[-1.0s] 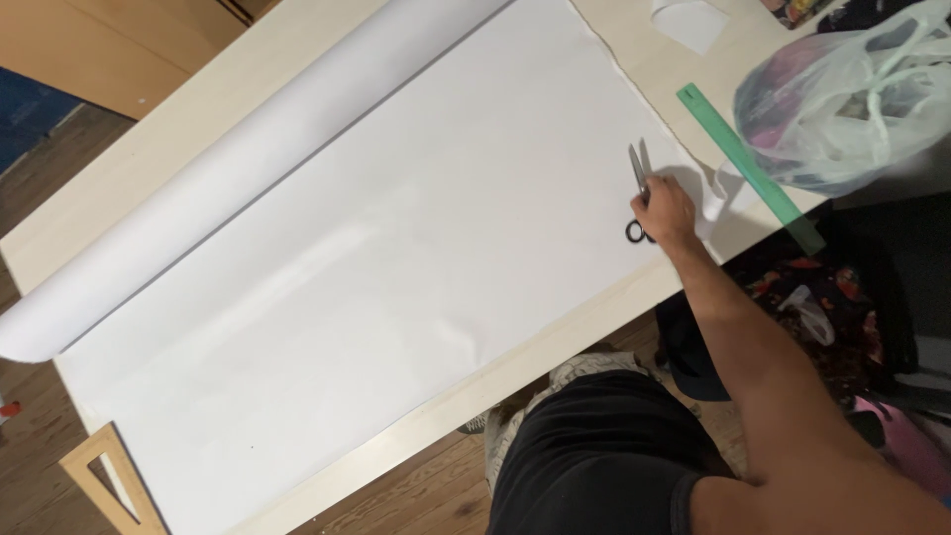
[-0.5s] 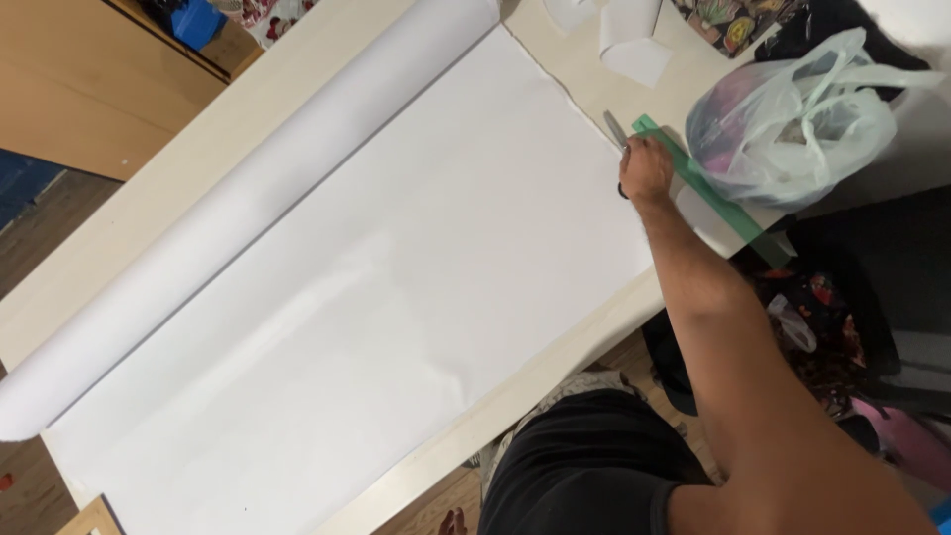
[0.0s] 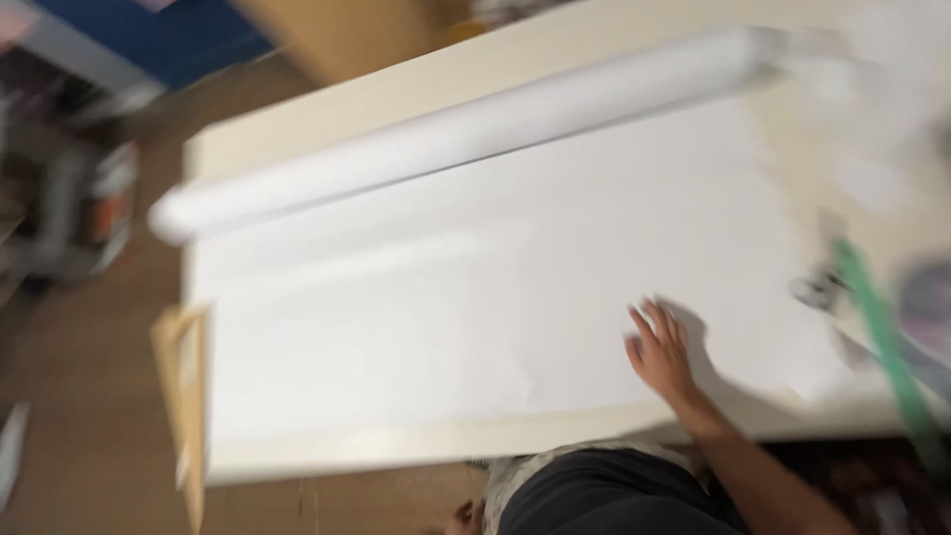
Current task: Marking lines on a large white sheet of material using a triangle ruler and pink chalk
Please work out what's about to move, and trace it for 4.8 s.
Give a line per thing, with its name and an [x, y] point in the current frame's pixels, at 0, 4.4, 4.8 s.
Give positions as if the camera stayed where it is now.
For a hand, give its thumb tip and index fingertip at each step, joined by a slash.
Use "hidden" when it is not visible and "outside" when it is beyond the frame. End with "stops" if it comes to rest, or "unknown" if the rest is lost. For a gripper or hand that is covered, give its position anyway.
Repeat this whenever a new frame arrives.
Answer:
pink tailor's chalk: hidden outside [622, 431]
left hand: [489, 498]/[477, 502] [469, 479]/[476, 464] [377, 431]/[376, 417]
right hand: [633, 337]/[635, 310] outside [614, 430]/[615, 420]

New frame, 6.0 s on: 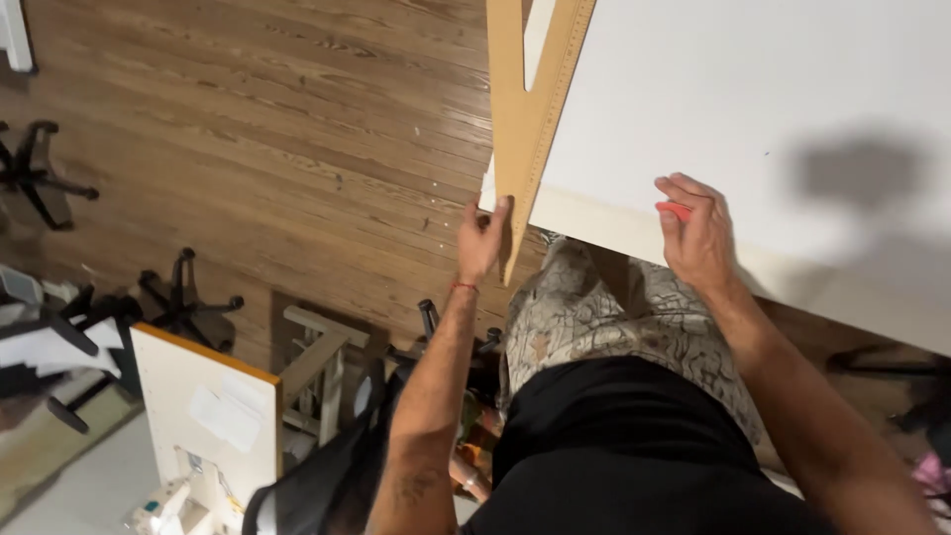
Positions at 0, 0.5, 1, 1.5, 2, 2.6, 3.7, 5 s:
tan triangle ruler: [528, 98] [525, 104] [514, 130] [512, 131] [514, 120] [513, 119] [515, 119] [513, 88]
pink tailor's chalk: [675, 211] [637, 210] [635, 209] [633, 210] [631, 212] [632, 211] [544, 209] [586, 143]
left hand: [507, 199]/[488, 198] [504, 226]/[479, 216] [495, 244]/[492, 255] [495, 244]/[491, 254] [493, 232]/[489, 238] [497, 234]/[492, 244] [501, 234]/[493, 243] [591, 49]/outside
right hand: [660, 212]/[666, 195] [625, 212]/[637, 203] [628, 209]/[640, 192] [626, 212]/[638, 197] [624, 213]/[636, 195] [623, 213]/[637, 196] [536, 209]/[548, 203] [587, 152]/[580, 142]

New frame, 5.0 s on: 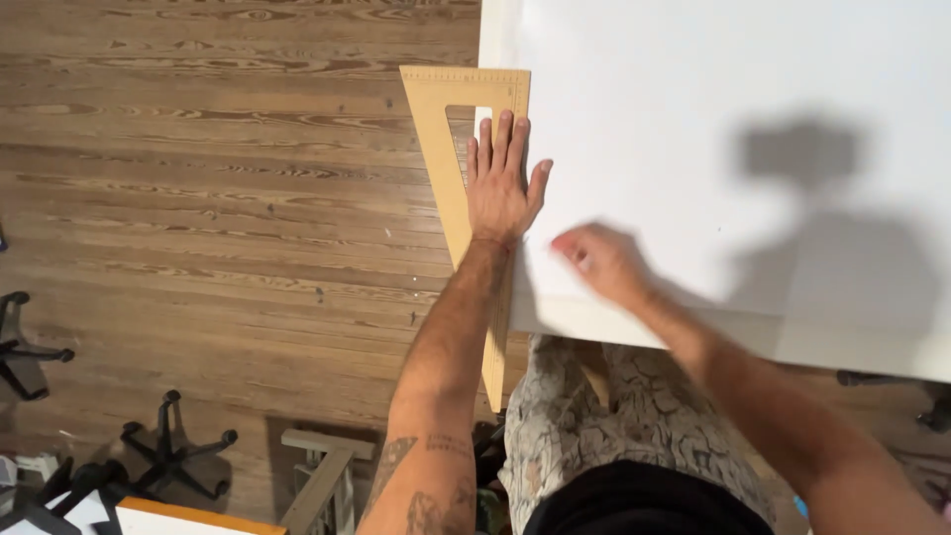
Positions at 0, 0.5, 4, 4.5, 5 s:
tan triangle ruler: [478, 201] [477, 194] [475, 168] [481, 167] [487, 179]
pink tailor's chalk: [562, 245] [544, 61] hidden hidden [773, 53]
left hand: [546, 163]/[522, 118] [559, 170]/[525, 124] [565, 152]/[527, 105] [564, 152]/[528, 104] [548, 147]/[529, 106]
right hand: [564, 252]/[556, 246] [539, 61]/[540, 58] unknown

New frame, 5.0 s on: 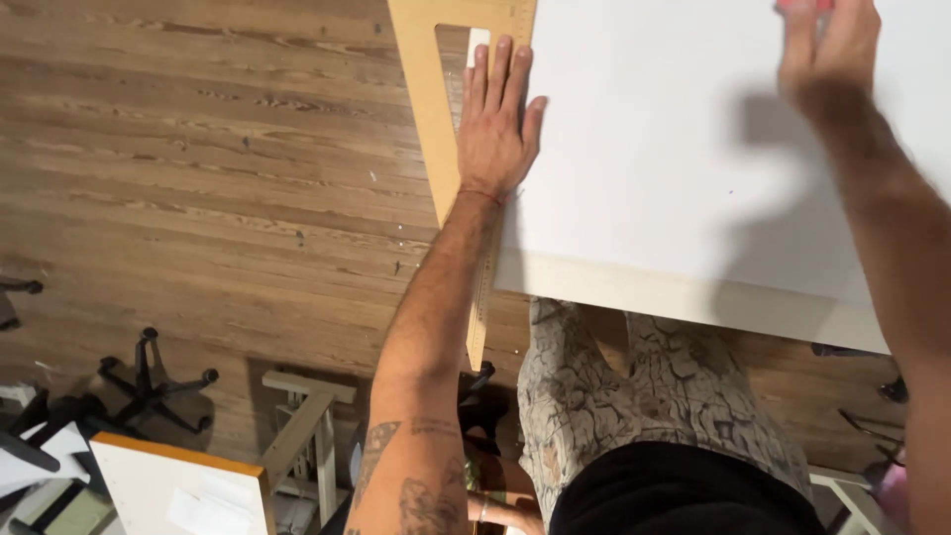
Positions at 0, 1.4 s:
tan triangle ruler: [473, 131] [646, 166]
pink tailor's chalk: [802, 4] [873, 32]
left hand: [542, 98]/[523, 48] [685, 189]/[638, 190]
right hand: outside [887, 37]/[868, 16]

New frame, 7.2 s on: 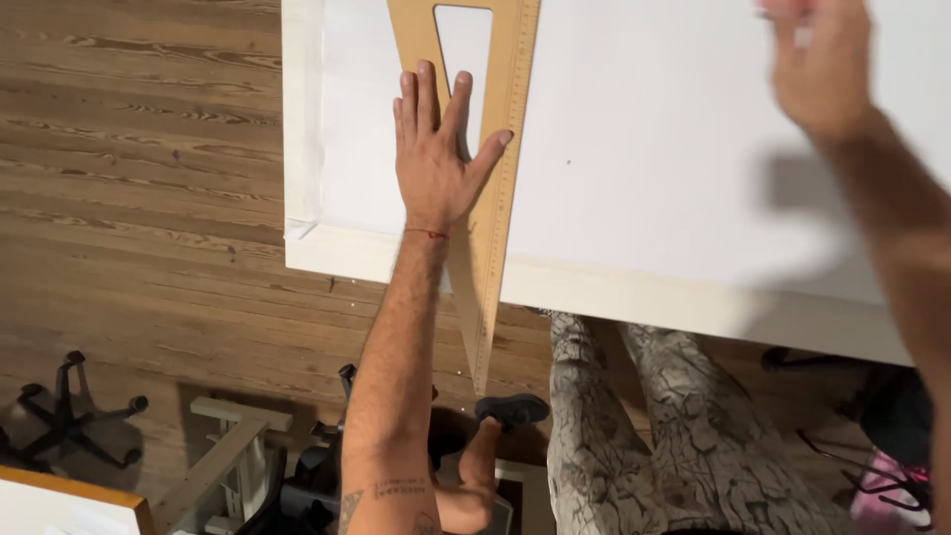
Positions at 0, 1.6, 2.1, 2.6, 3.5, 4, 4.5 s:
tan triangle ruler: [478, 166] [686, 209] [684, 212] [706, 195] [712, 196] [707, 199] [700, 201]
pink tailor's chalk: [779, 6] hidden hidden [903, 17] hidden hidden outside
left hand: [510, 138]/[463, 73] [737, 162]/[684, 101] [731, 170]/[673, 108] [751, 182]/[695, 111] [755, 183]/[700, 112] [754, 184]/[698, 111] [749, 183]/[692, 110]

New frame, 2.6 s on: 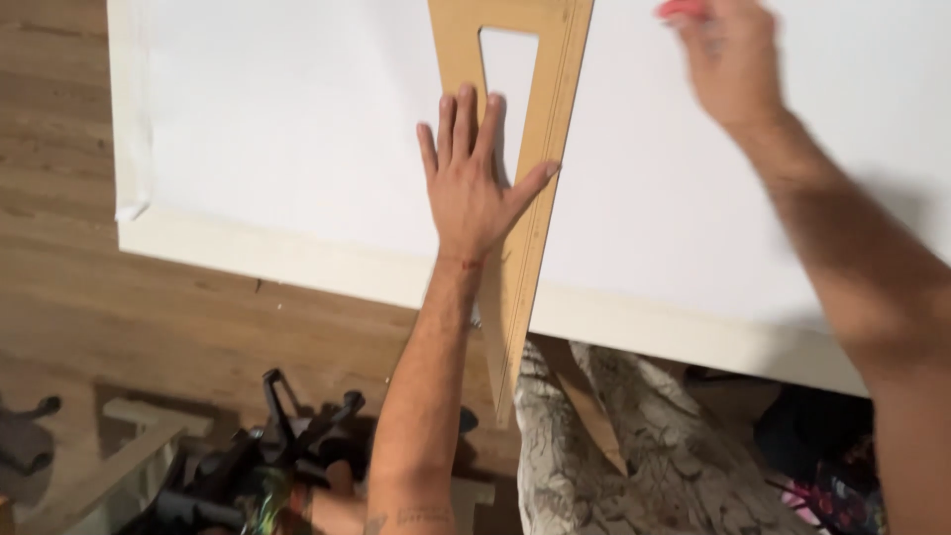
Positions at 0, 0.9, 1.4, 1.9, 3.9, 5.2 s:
tan triangle ruler: [516, 178] [520, 179] [519, 183] [511, 184] [687, 200] [689, 204]
pink tailor's chalk: [682, 9] hidden hidden outside outside [779, 4]
left hand: [557, 167]/[495, 93] [562, 168]/[497, 93] [564, 169]/[498, 93] [557, 168]/[492, 92] [727, 193]/[677, 114] [734, 197]/[676, 117]

